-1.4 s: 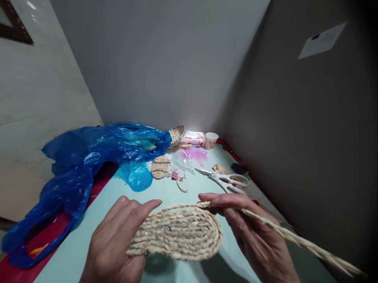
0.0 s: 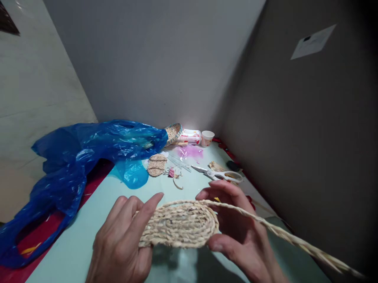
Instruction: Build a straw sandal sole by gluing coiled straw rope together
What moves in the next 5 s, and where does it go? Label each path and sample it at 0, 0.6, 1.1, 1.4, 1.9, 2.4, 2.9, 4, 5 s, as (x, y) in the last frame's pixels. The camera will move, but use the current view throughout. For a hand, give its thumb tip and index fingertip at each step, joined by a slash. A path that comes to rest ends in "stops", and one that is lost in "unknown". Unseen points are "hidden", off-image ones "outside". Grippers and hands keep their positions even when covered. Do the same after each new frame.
coiled straw sole with loose rope tail: (175, 225) (182, 226) (183, 241) (178, 256) (182, 264) (183, 258) (180, 264) (167, 264) (169, 255)
left hand: (142, 224)/(163, 195) (176, 223)/(180, 201) (178, 228)/(188, 212) (180, 224)/(192, 228) (184, 231)/(190, 229) (183, 232)/(185, 237) (187, 231)/(189, 234) (179, 224)/(180, 225) (180, 223)/(181, 231)
right hand: (212, 241)/(214, 187) (209, 217)/(202, 193) (204, 218)/(197, 199) (200, 226)/(192, 206) (199, 232)/(187, 208) (196, 230)/(182, 207) (196, 214)/(187, 210) (191, 217)/(184, 213) (191, 217)/(186, 219)

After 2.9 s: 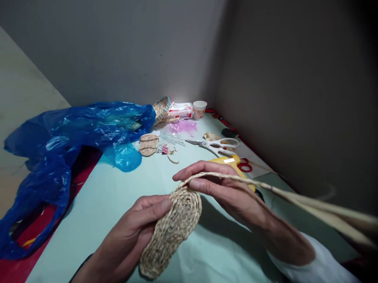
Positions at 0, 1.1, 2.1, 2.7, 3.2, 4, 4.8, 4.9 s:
coiled straw sole with loose rope tail: (173, 230) (160, 232) (163, 224) (168, 211) (172, 212) (177, 212) (178, 223) (177, 222)
left hand: (179, 198)/(183, 201) (170, 194)/(173, 194) (172, 193)/(176, 200) (165, 186)/(171, 179) (174, 193)/(178, 180) (179, 194)/(172, 186) (171, 187)/(163, 173) (168, 186)/(161, 172)
right hand: (188, 181)/(178, 178) (182, 185)/(175, 182) (183, 184)/(178, 187) (185, 177)/(184, 175) (184, 177)/(184, 175) (183, 175)/(180, 168) (184, 176)/(177, 179) (182, 178)/(178, 189)

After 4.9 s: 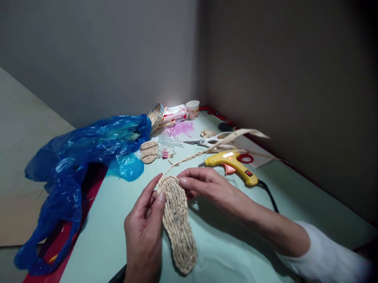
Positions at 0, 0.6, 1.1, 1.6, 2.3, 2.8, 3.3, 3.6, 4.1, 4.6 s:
coiled straw sole with loose rope tail: (178, 222) (177, 223) (181, 229) (179, 206) (157, 193) (125, 184) (138, 186) (142, 188) (146, 189) (172, 193)
left hand: (167, 189)/(160, 177) (164, 189)/(162, 177) (173, 190)/(169, 179) (182, 195)/(186, 186) (158, 184)/(162, 173) (122, 181)/(129, 171) (139, 189)/(140, 174) (157, 193)/(150, 184) (161, 195)/(147, 180) (174, 195)/(164, 184)
right hand: (175, 180)/(175, 190) (171, 190)/(174, 200) (173, 197)/(177, 203) (179, 171)/(183, 185) (175, 186)/(185, 201) (183, 196)/(178, 199) (153, 212)/(166, 213) (157, 216)/(173, 218) (163, 219)/(171, 220) (164, 194)/(164, 194)

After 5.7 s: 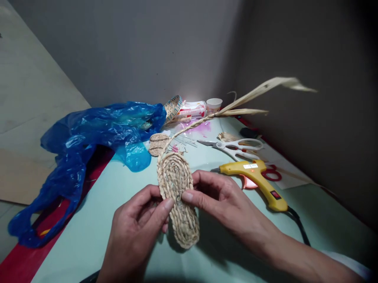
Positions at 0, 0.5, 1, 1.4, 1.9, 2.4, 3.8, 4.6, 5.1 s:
coiled straw sole with loose rope tail: (179, 199) (181, 204) (181, 204) (172, 219) (175, 226) (174, 220) (174, 232) (177, 238) (173, 233)
left hand: (177, 197)/(173, 201) (184, 202)/(179, 208) (181, 194)/(181, 191) (171, 189)/(172, 178) (184, 197)/(177, 193) (189, 197)/(185, 187) (183, 194)/(179, 181) (180, 186)/(181, 190) (179, 182)/(176, 192)
right hand: (176, 191)/(189, 200) (179, 200)/(187, 208) (176, 194)/(188, 204) (176, 196)/(182, 200) (171, 201)/(187, 204) (184, 181)/(185, 189) (180, 189)/(182, 198) (180, 186)/(185, 198) (171, 197)/(178, 200)

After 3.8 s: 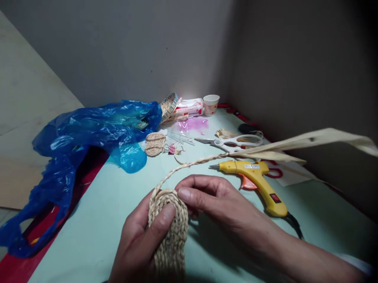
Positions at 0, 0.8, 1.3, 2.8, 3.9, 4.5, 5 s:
coiled straw sole with loose rope tail: (169, 238) (172, 244) (169, 238) (178, 223) stops
woven straw sandal with straps: (155, 144) (155, 144) (155, 144) (155, 144) (155, 144) (154, 137) (166, 126)
left hand: (177, 197)/(175, 182) (175, 188)/(176, 192) (173, 184)/(171, 194) (170, 259)/(176, 226) (163, 238)/(169, 211) (142, 265)/(145, 226) (156, 273)/(157, 235)
right hand: (173, 192)/(176, 201) (174, 188)/(180, 201) (165, 201)/(174, 203) unknown

